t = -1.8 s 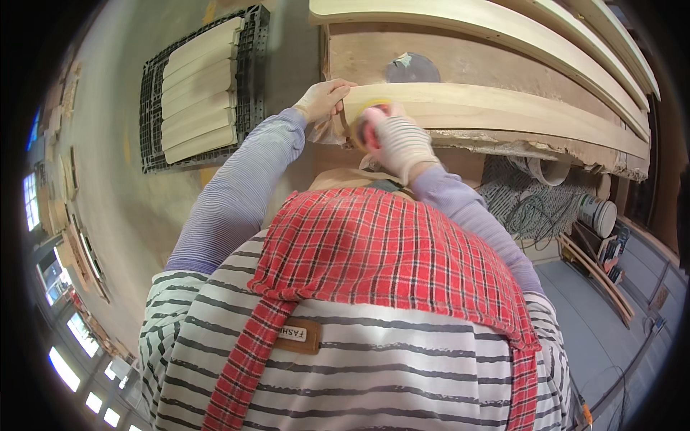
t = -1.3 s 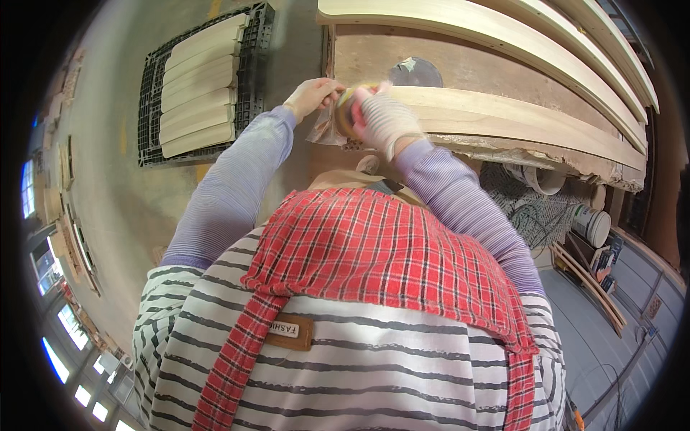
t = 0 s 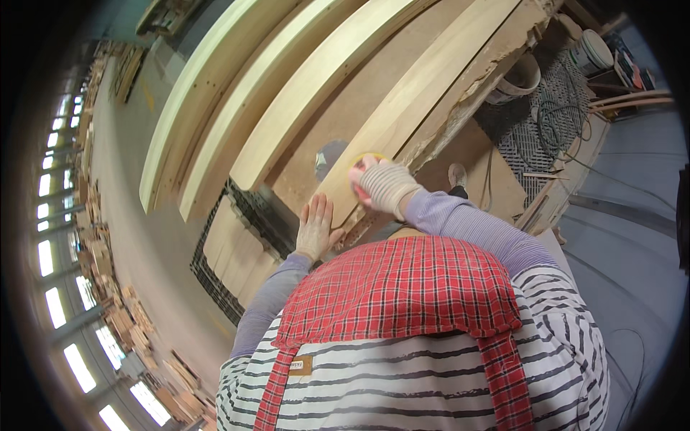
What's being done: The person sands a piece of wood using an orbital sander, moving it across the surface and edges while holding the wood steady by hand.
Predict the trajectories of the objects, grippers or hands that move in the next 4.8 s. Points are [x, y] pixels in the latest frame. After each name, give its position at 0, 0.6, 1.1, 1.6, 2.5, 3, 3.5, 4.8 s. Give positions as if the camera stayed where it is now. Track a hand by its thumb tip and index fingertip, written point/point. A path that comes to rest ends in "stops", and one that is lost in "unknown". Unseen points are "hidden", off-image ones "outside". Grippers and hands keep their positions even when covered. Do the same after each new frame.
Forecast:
red and yellow orbital sander: [367, 179] [479, 38] [493, 3] [391, 81] [497, 14] outside [540, 30] [509, 23]
long curved wooden plank: [423, 97] [441, 61] [456, 49] [447, 57] [451, 50] [471, 32] [467, 34] [451, 23]
left hand: [343, 231]/[332, 200] [423, 147]/[419, 116] [432, 95]/[412, 76] [341, 194]/[315, 188] [429, 125]/[401, 98] [469, 72]/[442, 34] [442, 86]/[421, 57] [407, 98]/[385, 64]
right hand: [372, 189]/[368, 173] [477, 33]/[483, 20] outside [394, 78]/[390, 66] [495, 11]/outside outside [542, 28]/[540, 14] outside

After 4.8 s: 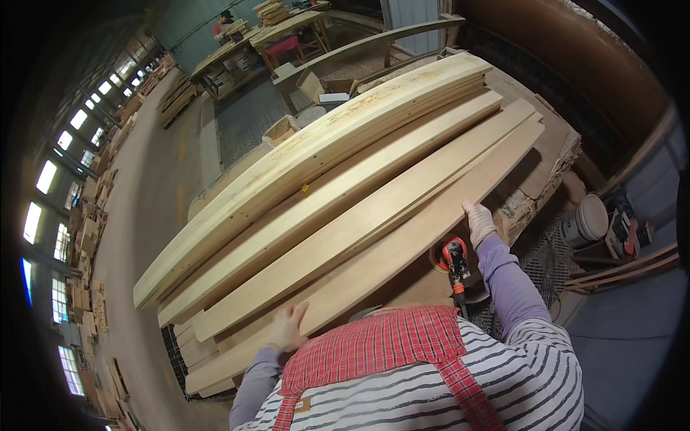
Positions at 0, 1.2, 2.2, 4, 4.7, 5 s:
red and yellow orbital sander: [454, 256] [447, 254] [503, 260] [538, 287] [546, 342] [539, 325]
long curved wooden plank: [399, 246] [330, 183] stops
long curved wooden plank: [372, 213] [382, 222] [378, 260] [420, 254] stops
round sandpaper disc: hidden hidden [506, 254] hidden [500, 299] [486, 284]
left hand: [309, 337]/[303, 302] [341, 269]/[333, 234] [319, 327]/[309, 308] [544, 255]/[547, 261] [499, 279]/[495, 283] [486, 293]/[475, 299]
right hand: [459, 199]/[458, 202] [441, 250]/[453, 223] [525, 260]/[494, 253] [543, 289]/[568, 267] [549, 339]/[567, 326] [543, 323]/[559, 307]

